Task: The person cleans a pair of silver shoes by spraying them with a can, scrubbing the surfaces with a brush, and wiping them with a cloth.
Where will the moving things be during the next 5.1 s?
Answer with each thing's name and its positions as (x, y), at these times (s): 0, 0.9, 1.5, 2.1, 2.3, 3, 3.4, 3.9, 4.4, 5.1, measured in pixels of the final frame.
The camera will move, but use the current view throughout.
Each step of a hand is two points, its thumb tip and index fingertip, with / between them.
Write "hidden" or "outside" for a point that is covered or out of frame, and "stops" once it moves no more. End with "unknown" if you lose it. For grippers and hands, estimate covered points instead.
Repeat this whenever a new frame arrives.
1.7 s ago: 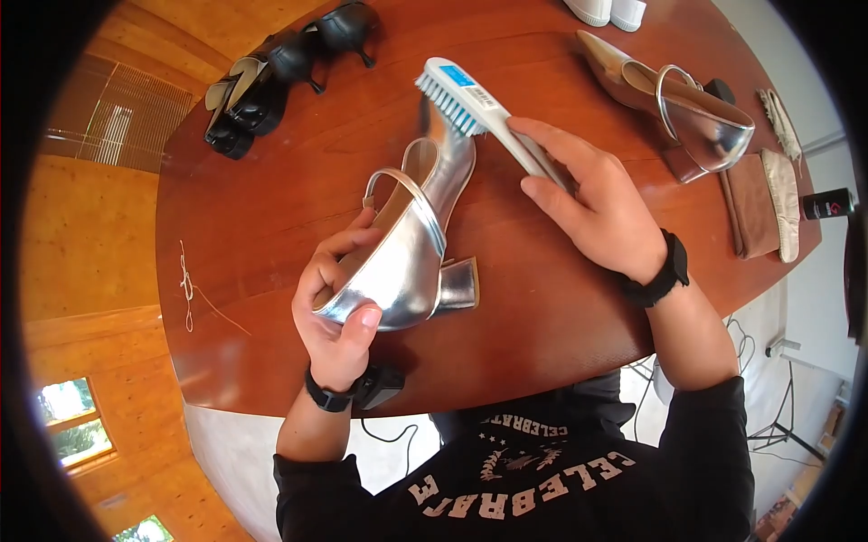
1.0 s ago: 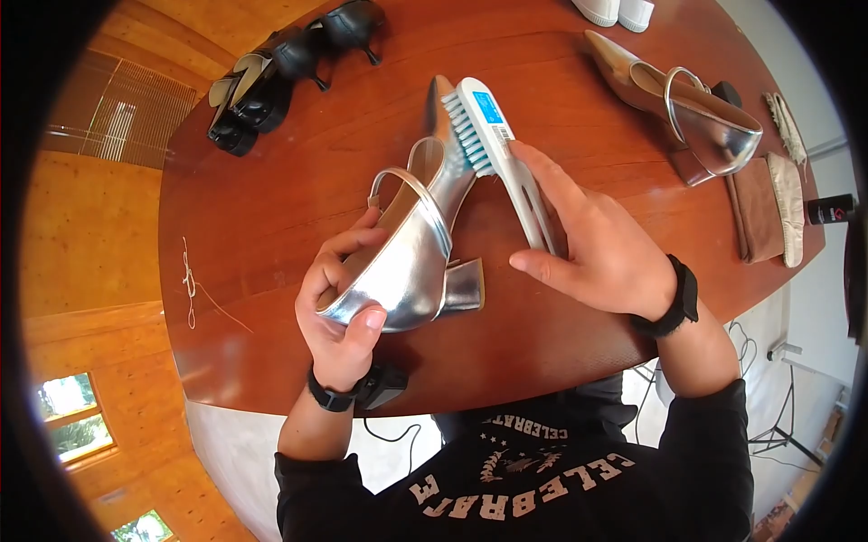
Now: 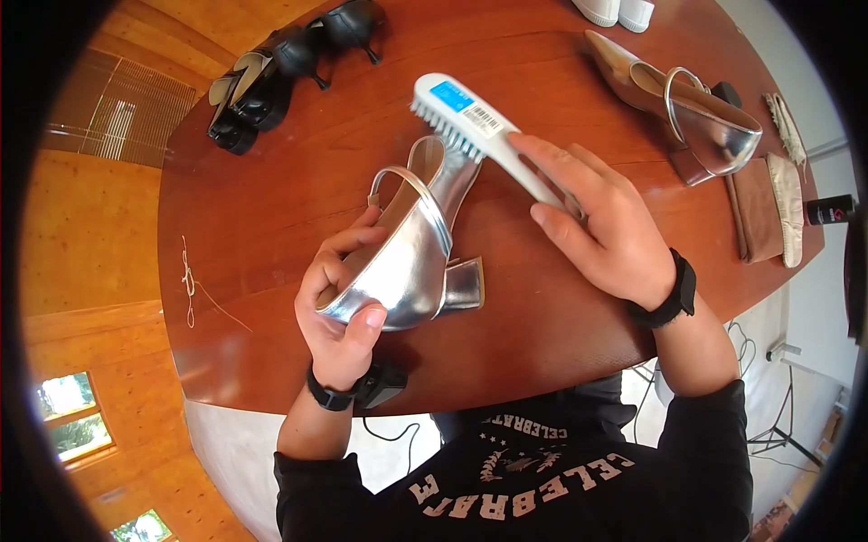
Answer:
silver block-heel shoe: (418, 236) (445, 210) (461, 195) (453, 198) (424, 204) (412, 221) (418, 219) (442, 212) (441, 202) (474, 220)
white scrub brush with blue label: (491, 137) (524, 126) (531, 120) (523, 114) (525, 111) (516, 129) (522, 127) (518, 131) (521, 121) (501, 108)
left hand: (381, 307)/(354, 295) (447, 313)/(392, 295) (475, 322)/(418, 293) (472, 320)/(437, 289) (409, 314)/(389, 293) (385, 294)/(377, 263) (380, 309)/(391, 241) (436, 315)/(394, 284) (465, 314)/(435, 290) (556, 343)/(544, 330)
right hand: (544, 210)/(522, 140) (546, 200)/(545, 132) (553, 185)/(552, 124) (557, 180)/(547, 114) (556, 180)/(550, 119) (554, 219)/(546, 146) (556, 213)/(549, 139) (562, 201)/(545, 125) (565, 178)/(549, 120) (580, 144)/(542, 107)

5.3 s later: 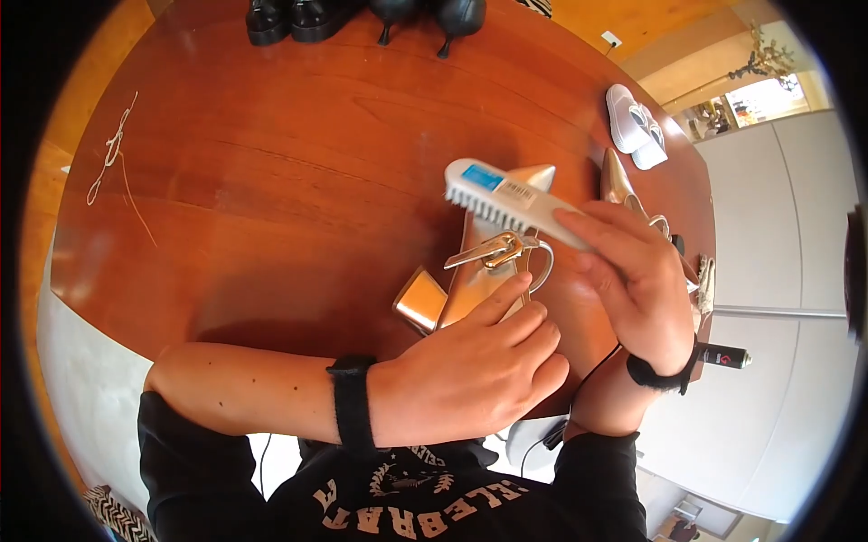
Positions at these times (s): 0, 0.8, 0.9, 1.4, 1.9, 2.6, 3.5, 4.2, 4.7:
silver block-heel shoe: (486, 262) (492, 278) (492, 282) (494, 277) (494, 280) (487, 287) (498, 276) stops
white scrub brush with blue label: (530, 205) (551, 207) (532, 230) (551, 207) (538, 206) (489, 220) (579, 187) (552, 187) (582, 185)
left hand: (524, 385)/(522, 371) (522, 400)/(516, 389) (521, 399)/(516, 388) (521, 399)/(515, 390) (522, 401)/(516, 388) (519, 403)/(512, 386) stops
right hand: (588, 252)/(571, 215) (607, 248)/(600, 223) (585, 274)/(583, 243) (608, 245)/(602, 222) (593, 247)/(587, 215) (536, 261)/(529, 233) (628, 219)/(623, 202) (603, 240)/(592, 205) (623, 225)/(620, 203)

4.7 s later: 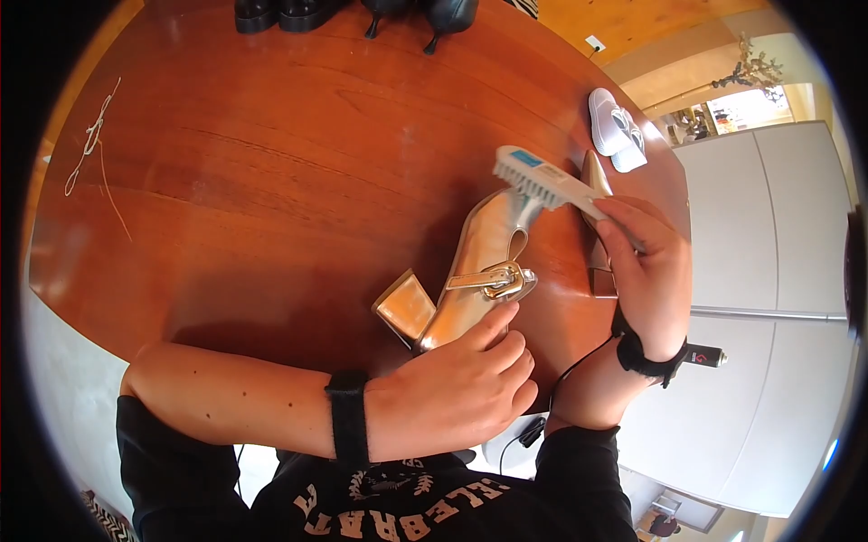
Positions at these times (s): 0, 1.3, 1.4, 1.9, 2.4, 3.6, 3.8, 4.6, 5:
silver block-heel shoe: (479, 275) (477, 280) (474, 291) (480, 274) (494, 261) (493, 252) (493, 251) (466, 232) (468, 236)
white scrub brush with blue label: (566, 186) (516, 221) (489, 249) (557, 192) (554, 210) (553, 212) (573, 205) (572, 215) (554, 207)
left hand: (494, 400)/(491, 388) (495, 401)/(493, 388) (497, 399)/(494, 387) (497, 398)/(491, 389) (473, 375)/(489, 362) (426, 325)/(426, 301) (429, 326)/(428, 300) (378, 272)/(402, 246) (389, 277)/(403, 252)
right hand: (605, 227)/(603, 205) (585, 254)/(567, 227) (559, 274)/(543, 247) (606, 238)/(600, 213) (584, 259)/(584, 230) (565, 260)/(571, 228) (575, 252)/(583, 224) (572, 257)/(585, 223) (568, 261)/(581, 219)

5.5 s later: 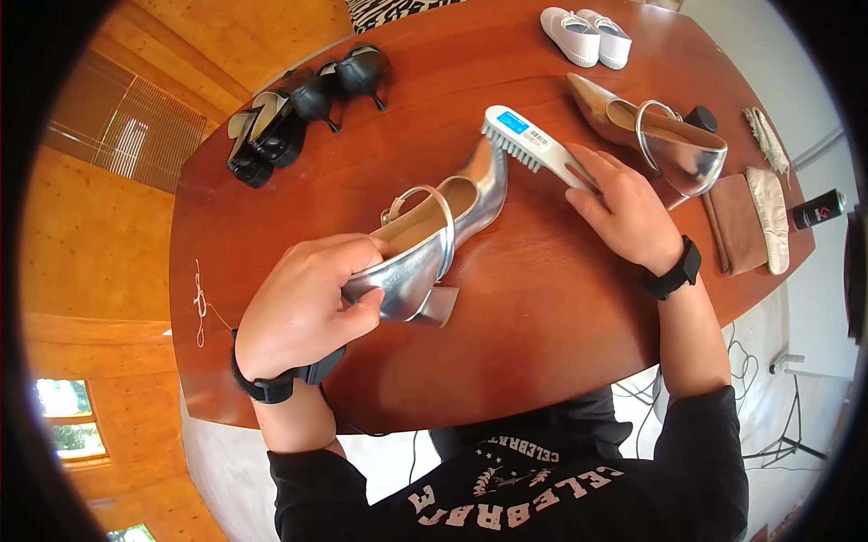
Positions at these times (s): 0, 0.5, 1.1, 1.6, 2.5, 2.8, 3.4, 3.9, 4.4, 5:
silver block-heel shoe: (427, 238) (417, 235) (406, 218) (402, 203) (425, 221) (434, 219) (457, 217) (466, 216) (472, 209) (489, 214)
white scrub brush with blue label: (548, 150) (528, 172) (519, 182) (531, 184) (527, 204) (529, 180) (546, 160) (549, 162) (553, 155) (553, 147)
left hand: (373, 296)/(385, 267) (367, 262)/(375, 238) (342, 230)/(348, 238) (340, 216)/(346, 229) (384, 252)/(380, 246) (414, 270)/(400, 254) (435, 291)/(425, 259) (451, 291)/(446, 258) (458, 295)/(461, 262) (450, 289)/(465, 254)
right hand: (574, 199)/(569, 152) (561, 218)/(550, 174) (554, 233)/(544, 182) (565, 224)/(561, 185) (573, 242)/(555, 200) (566, 222)/(557, 187) (578, 206)/(575, 183) (576, 206)/(575, 179) (579, 196)/(577, 163) (583, 183)/(580, 144)

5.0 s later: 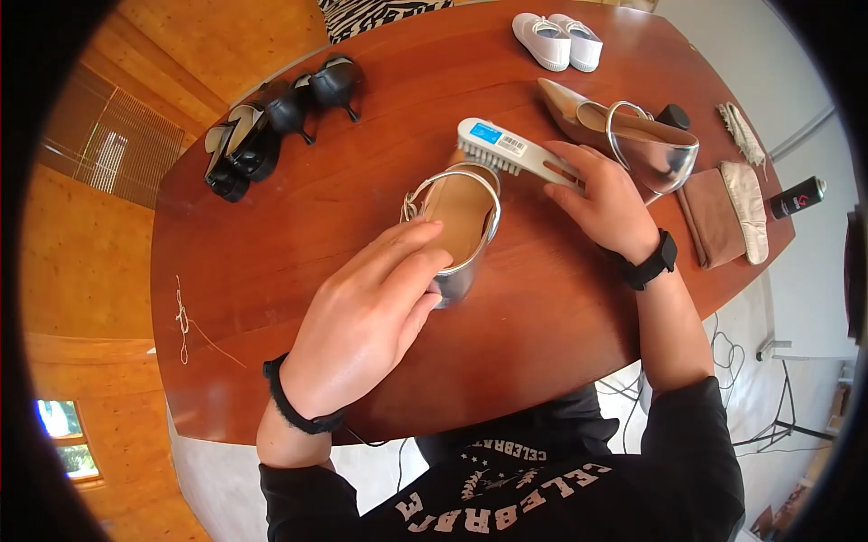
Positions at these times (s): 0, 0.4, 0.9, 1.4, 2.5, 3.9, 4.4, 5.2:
silver block-heel shoe: (460, 221) (458, 222) (457, 222) (416, 221) (399, 225) (406, 224) (438, 212) (476, 237)
white scrub brush with blue label: (523, 152) (525, 142) (507, 151) (502, 152) (495, 178) (512, 159) (512, 158) (521, 145)
left hand: (425, 297)/(437, 262) (421, 297)/(433, 262) (419, 294)/(425, 265) (362, 288)/(360, 250) (339, 291)/(343, 256) (347, 293)/(357, 239) (423, 305)/(429, 243) (513, 337)/(556, 294)
right hand: (554, 186)/(550, 148) (556, 186)/(544, 139) (543, 192)/(532, 147) (536, 206)/(526, 148) (527, 239)/(520, 185) (535, 217)/(539, 189) (541, 204)/(538, 170) (562, 187)/(550, 144)

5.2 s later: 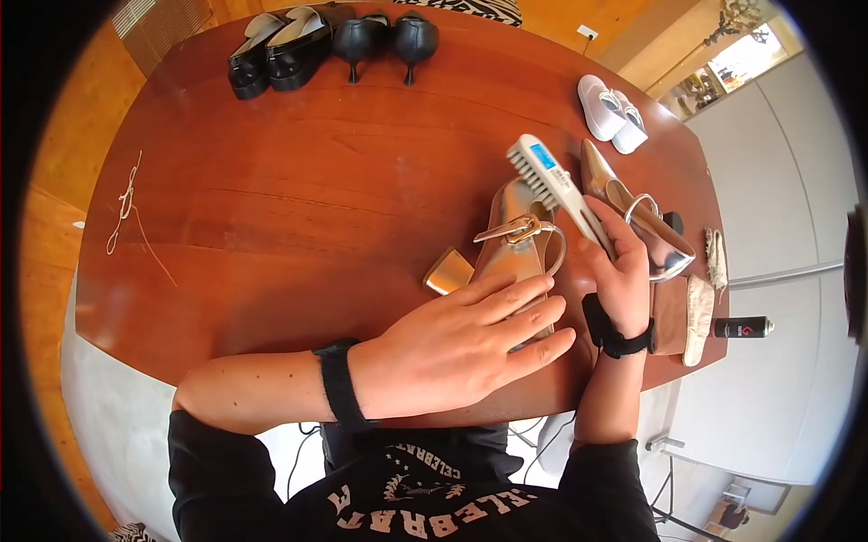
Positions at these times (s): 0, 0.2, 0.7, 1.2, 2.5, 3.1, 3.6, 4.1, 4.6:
silver block-heel shoe: (513, 255) (511, 252) (508, 247) (507, 248) (512, 248) (464, 213) (484, 185) (472, 202) (465, 183)
white scrub brush with blue label: (564, 191) (571, 188) (555, 196) (551, 197) (606, 203) (538, 214) (552, 196) (527, 221) (572, 193)
left hand: (511, 358)/(566, 332) (510, 356)/(566, 331) (507, 351)/(552, 327) (508, 356)/(547, 330) (491, 364)/(510, 355) (420, 233)/(410, 192) (432, 174)/(420, 163) (434, 189)/(421, 175) (401, 188)/(398, 180)
right hand: (583, 242)/(587, 202) (584, 238)/(588, 202) (577, 244)/(580, 201) (574, 247)/(576, 204) (615, 247)/(622, 215) (567, 275)/(568, 230) (557, 261)/(576, 209) (545, 270)/(550, 226) (569, 242)/(584, 225)

